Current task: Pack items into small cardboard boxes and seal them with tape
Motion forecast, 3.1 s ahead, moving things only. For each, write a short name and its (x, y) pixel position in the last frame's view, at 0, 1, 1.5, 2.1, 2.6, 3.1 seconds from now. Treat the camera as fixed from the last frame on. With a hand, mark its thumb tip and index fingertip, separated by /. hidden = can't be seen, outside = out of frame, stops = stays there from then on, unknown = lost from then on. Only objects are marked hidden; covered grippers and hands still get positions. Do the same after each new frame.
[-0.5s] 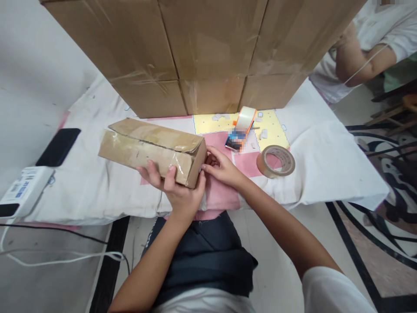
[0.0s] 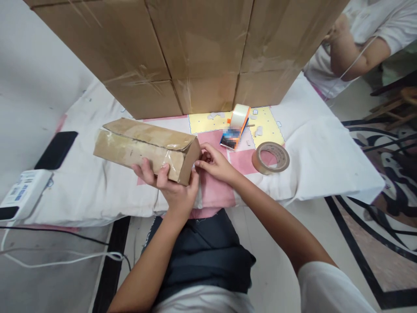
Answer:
small taped cardboard box: (149, 150) (146, 151) (146, 150) (149, 151) (154, 148) (183, 131)
left hand: (193, 172)/(173, 166) (193, 173)/(173, 166) (195, 173)/(172, 168) (197, 172)/(173, 167) (196, 172)/(170, 168) (213, 168)/(201, 171)
right hand: (195, 163)/(195, 153) (192, 165)/(192, 153) (192, 167)/(196, 156) (193, 170)/(197, 156) (193, 171)/(198, 157) (222, 166)/(226, 146)

